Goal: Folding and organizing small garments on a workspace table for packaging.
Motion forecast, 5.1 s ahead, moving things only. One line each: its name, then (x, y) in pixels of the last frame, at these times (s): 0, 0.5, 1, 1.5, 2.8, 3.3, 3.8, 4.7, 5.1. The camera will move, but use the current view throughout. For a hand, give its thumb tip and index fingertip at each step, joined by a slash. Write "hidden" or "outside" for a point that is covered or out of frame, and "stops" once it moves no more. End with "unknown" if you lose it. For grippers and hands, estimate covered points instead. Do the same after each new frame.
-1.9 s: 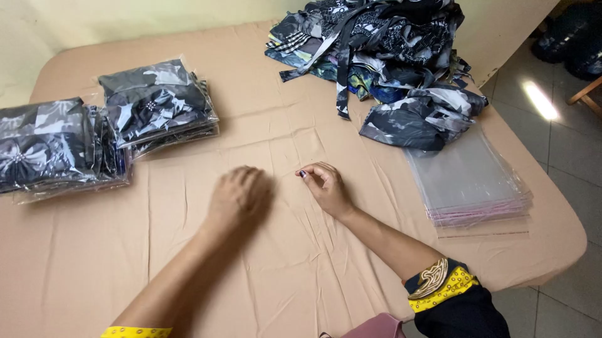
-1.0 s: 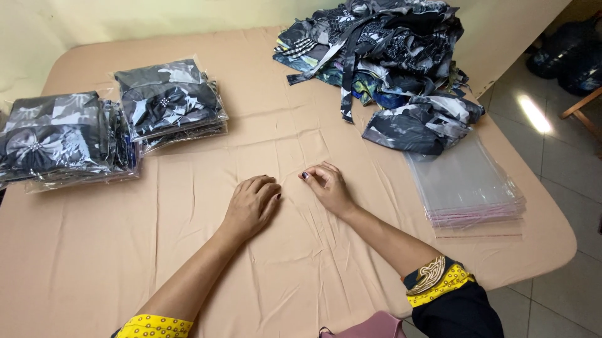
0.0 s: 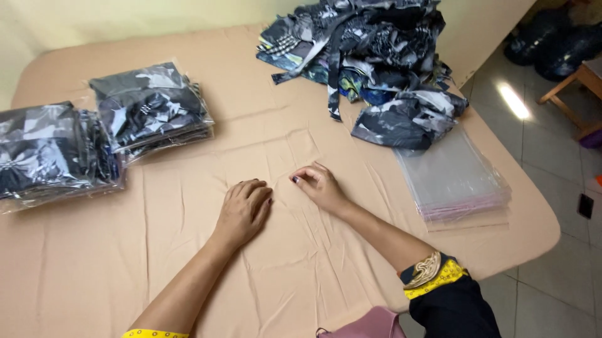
grey camouflage-print garment with straps and black lining: (372, 13) (372, 13) (372, 13) (372, 13) (372, 13) (372, 13) (355, 2) (309, 144) (309, 153)
right hand: (296, 181)/(293, 178) (332, 127)/(328, 123) (316, 135)/(312, 129) (310, 132)/(312, 120) (309, 113)/(312, 105) (357, 41)/(364, 26) (363, 38)/(372, 29) (280, 187)/(263, 169) (333, 189)/(326, 156)

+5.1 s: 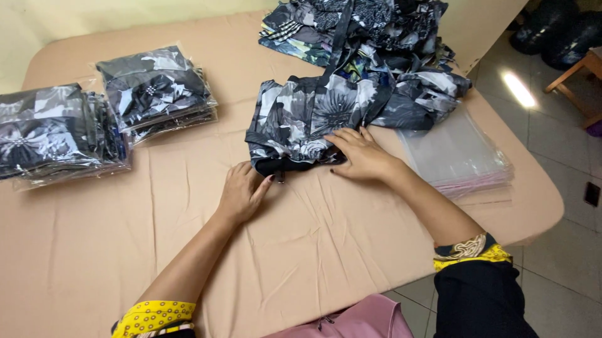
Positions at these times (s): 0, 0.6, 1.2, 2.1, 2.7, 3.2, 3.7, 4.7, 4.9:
grey camouflage-print garment with straps and black lining: (310, 122) (304, 201) (317, 218) (297, 246) (296, 238) (291, 237) (294, 238) (295, 244) (294, 245)
left hand: (273, 178)/(265, 170) (220, 155)/(238, 159) (270, 203)/(255, 171) (259, 174)/(252, 140) (266, 171)/(266, 155) (270, 173)/(269, 160) (269, 177)/(268, 162) (279, 193)/(276, 174) (287, 191)/(282, 165)
right hand: (334, 172)/(328, 139) (303, 238)/(311, 236) (293, 182)/(283, 171) (324, 162)/(323, 160) (307, 189)/(318, 181) (306, 189)/(297, 191) (386, 78)/(348, 63) (289, 181)/(272, 166) (286, 169)/(281, 183)

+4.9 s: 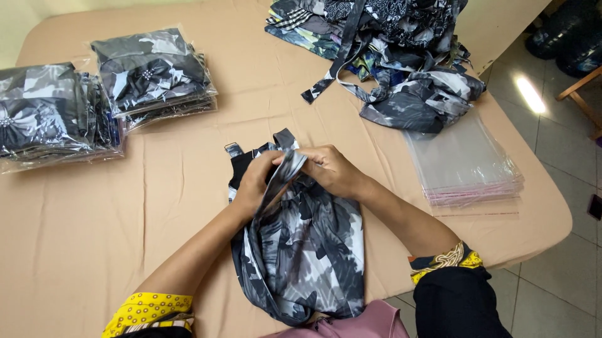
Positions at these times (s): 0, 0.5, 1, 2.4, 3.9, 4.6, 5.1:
grey camouflage-print garment with straps and black lining: (296, 239) (298, 241) (297, 240) (295, 225) (294, 221) stops
left hand: (291, 182)/(287, 156) (289, 175)/(277, 150) (309, 202)/(301, 198) (275, 132)/(273, 119) (272, 128)/(270, 123) (276, 136)/(272, 126) (275, 135)/(275, 127)
right hand: (293, 161)/(286, 175) (295, 166)/(317, 200) (336, 107)/(317, 115) (294, 154)/(289, 149) (278, 126)/(278, 131) (279, 121)/(278, 115) (282, 123)/(282, 121)

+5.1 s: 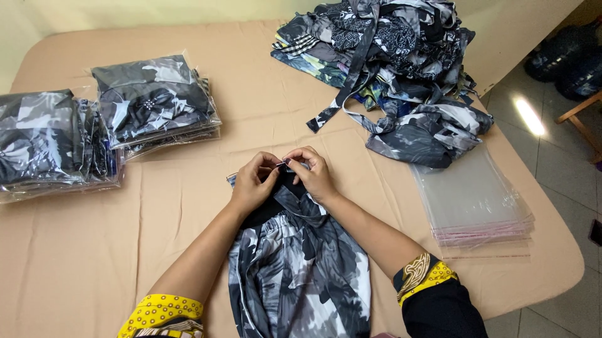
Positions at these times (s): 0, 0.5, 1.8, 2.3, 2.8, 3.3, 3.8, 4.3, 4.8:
left hand: (279, 172)/(279, 163) (280, 174)/(280, 166) (281, 172)/(279, 164) (288, 182)/(286, 167) (272, 169)/(268, 158) (277, 173)/(276, 162) (282, 177)/(281, 168) (282, 172)/(279, 165) (285, 172)/(283, 164)
right hand: (286, 161)/(286, 157) (287, 164)/(285, 161) (286, 163)/(285, 153) (294, 156)/(294, 152) (293, 169)/(292, 160) (286, 169)/(288, 157) (292, 158)/(293, 144) (286, 171)/(287, 152) (290, 169)/(289, 160)

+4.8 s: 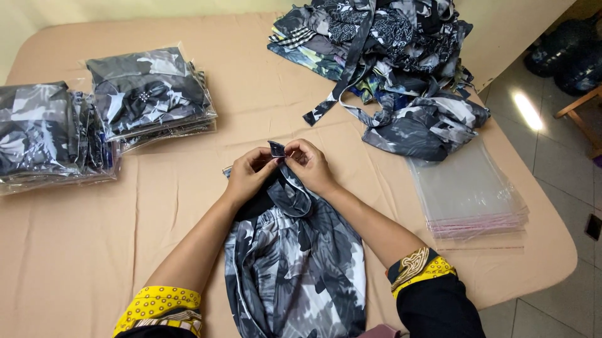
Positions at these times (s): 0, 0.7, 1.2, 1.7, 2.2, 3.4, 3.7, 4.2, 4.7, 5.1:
left hand: (280, 163)/(279, 155) (273, 163)/(272, 156) (276, 163)/(277, 152) (276, 166)/(276, 160) (274, 167)/(273, 160) (276, 171)/(278, 162) (278, 172)/(279, 164) stops
right hand: (285, 160)/(284, 151) (276, 164)/(278, 150) (278, 166)/(279, 164) (281, 162)/(286, 163) (282, 159)/(289, 161) (285, 154)/(284, 152) (283, 161)/(282, 157) (285, 156)/(286, 145) (287, 154)/(288, 139) (288, 152)/(290, 137)

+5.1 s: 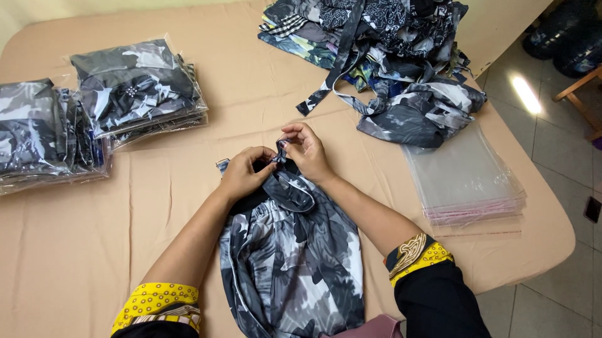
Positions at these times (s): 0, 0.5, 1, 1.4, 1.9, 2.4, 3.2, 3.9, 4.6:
left hand: (275, 169)/(274, 160) (276, 171)/(274, 163) (275, 165)/(274, 160) (272, 160)/(273, 158) (271, 162)/(272, 159) (274, 167)/(273, 162) (259, 144)/(257, 140) (230, 133)/(245, 124) (253, 151)/(260, 147)
right hand: (282, 144)/(283, 129) (283, 142)/(285, 130) (277, 154)/(271, 141) (278, 157)/(270, 145) (277, 157)/(273, 150) (277, 150)/(275, 146) (271, 161)/(277, 156) (303, 129)/(294, 119) (282, 148)/(279, 143)

